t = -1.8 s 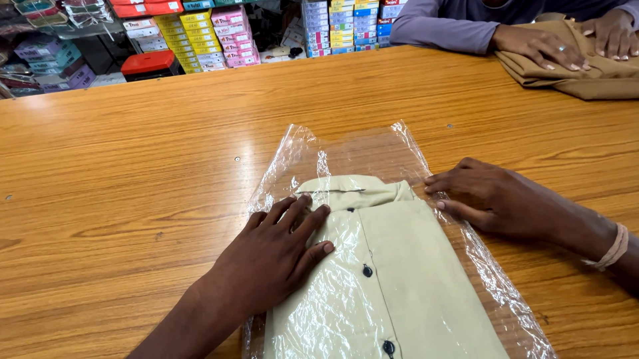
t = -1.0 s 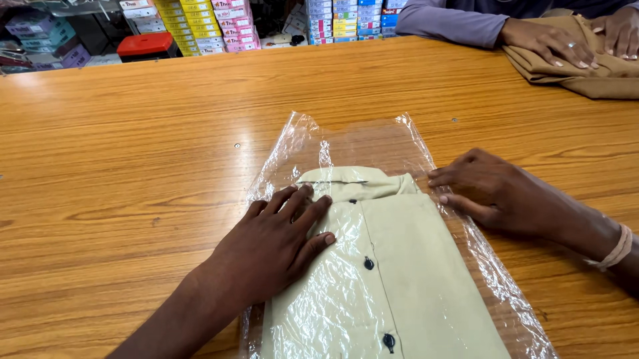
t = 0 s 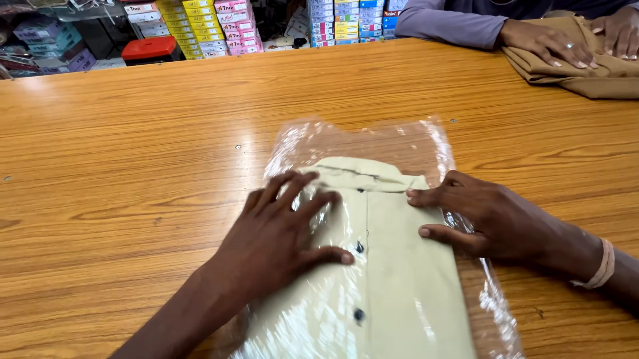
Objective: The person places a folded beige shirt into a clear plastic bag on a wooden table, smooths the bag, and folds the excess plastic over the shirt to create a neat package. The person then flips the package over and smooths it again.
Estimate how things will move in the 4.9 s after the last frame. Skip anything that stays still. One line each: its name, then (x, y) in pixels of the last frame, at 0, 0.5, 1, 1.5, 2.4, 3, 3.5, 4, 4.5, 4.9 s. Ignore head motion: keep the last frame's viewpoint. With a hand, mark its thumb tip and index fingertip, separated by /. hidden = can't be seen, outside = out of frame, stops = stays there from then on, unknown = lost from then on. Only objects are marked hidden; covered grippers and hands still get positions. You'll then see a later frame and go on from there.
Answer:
folded beige shirt in clear plastic bag: (361, 259) (336, 238) (333, 215) (328, 199) stops
left hand: (350, 263)/(335, 197) (341, 238)/(318, 199) (317, 217)/(298, 184) (310, 215)/(299, 172) (337, 224)/(311, 189) stops
right hand: (427, 236)/(411, 200) (427, 237)/(411, 201) (426, 235)/(414, 209) (435, 236)/(417, 208) (428, 226)/(414, 199) (426, 224)/(413, 199) (427, 226)/(415, 200) (426, 225)/(414, 200) (429, 224)/(416, 200) (430, 219)/(414, 190)

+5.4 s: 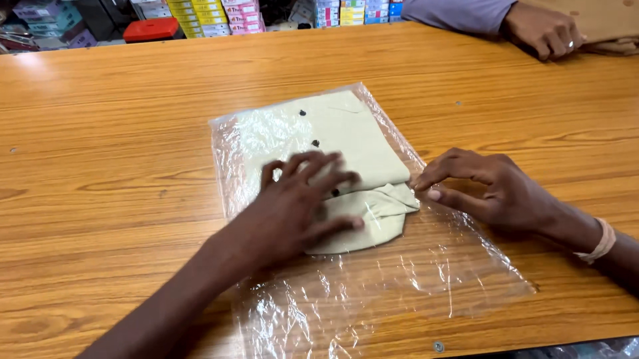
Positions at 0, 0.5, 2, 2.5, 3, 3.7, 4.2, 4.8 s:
folded beige shirt in clear plastic bag: (323, 168) (307, 154) (329, 159) (335, 161) stops
left hand: (351, 218)/(345, 177) (335, 213)/(328, 163) (312, 249)/(302, 253) (291, 285)/(288, 267) (253, 241)/(244, 227) (253, 237)/(258, 218) (365, 270)/(347, 215) (360, 239)/(349, 195)
right hand: (435, 195)/(422, 190) (466, 276)/(411, 228) (449, 170)/(447, 174) (450, 164)/(455, 170) (442, 175)/(444, 171) (434, 183)/(442, 158) (434, 237)/(421, 192) (444, 193)/(444, 186)

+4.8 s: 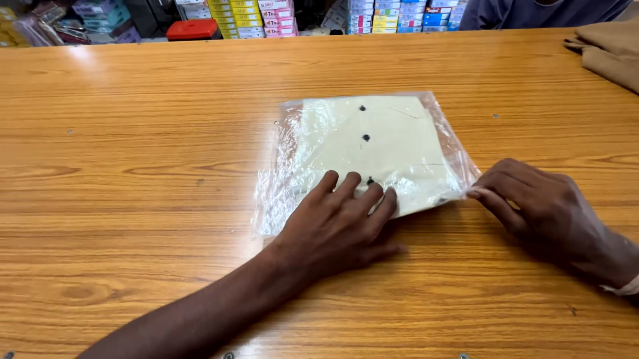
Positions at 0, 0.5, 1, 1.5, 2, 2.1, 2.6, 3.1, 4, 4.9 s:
folded beige shirt in clear plastic bag: (367, 160) (435, 137) (422, 120) (393, 197) (407, 239) (402, 241) (406, 248) (408, 240) stops
left hand: (391, 235)/(382, 192) (346, 171)/(346, 148) (290, 103)/(309, 107) (317, 171)/(287, 138) (324, 165)/(294, 145) (320, 167)/(281, 173) (329, 154)/(301, 148) (310, 140)/(309, 149) (311, 150)/(291, 155) (325, 175)/(317, 144)
right hand: (478, 196)/(478, 190) (480, 187)/(540, 93) (537, 128)/(517, 160) (510, 147)/(528, 165) (522, 148)/(532, 186) (511, 151)/(516, 178) (492, 189)/(505, 198) (439, 118)/(431, 95) (434, 132)/(452, 143) (426, 147)/(434, 139)

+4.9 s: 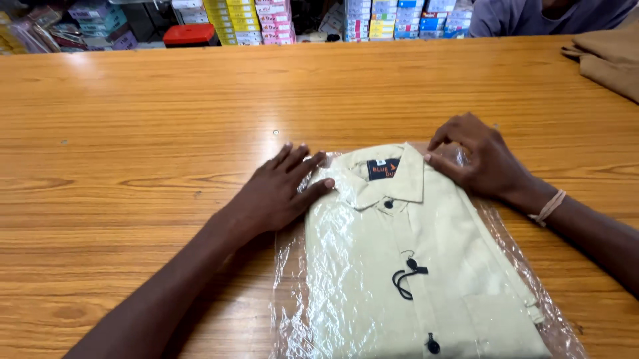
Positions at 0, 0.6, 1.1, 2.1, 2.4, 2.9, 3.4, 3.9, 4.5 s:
left hand: (327, 186)/(319, 153) (334, 187)/(323, 156) (341, 190)/(329, 160) (357, 207)/(349, 172) (380, 219)/(382, 201) (343, 189)/(374, 162) (392, 255)/(395, 245) (390, 256)/(394, 245) (384, 264)/(399, 250)

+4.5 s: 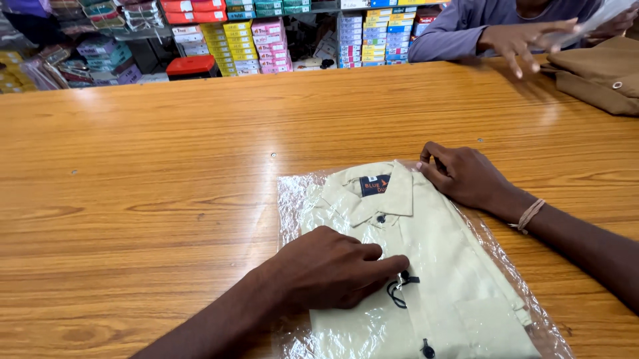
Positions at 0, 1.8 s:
right hand: (420, 166)/(428, 163) (433, 160)/(441, 158)

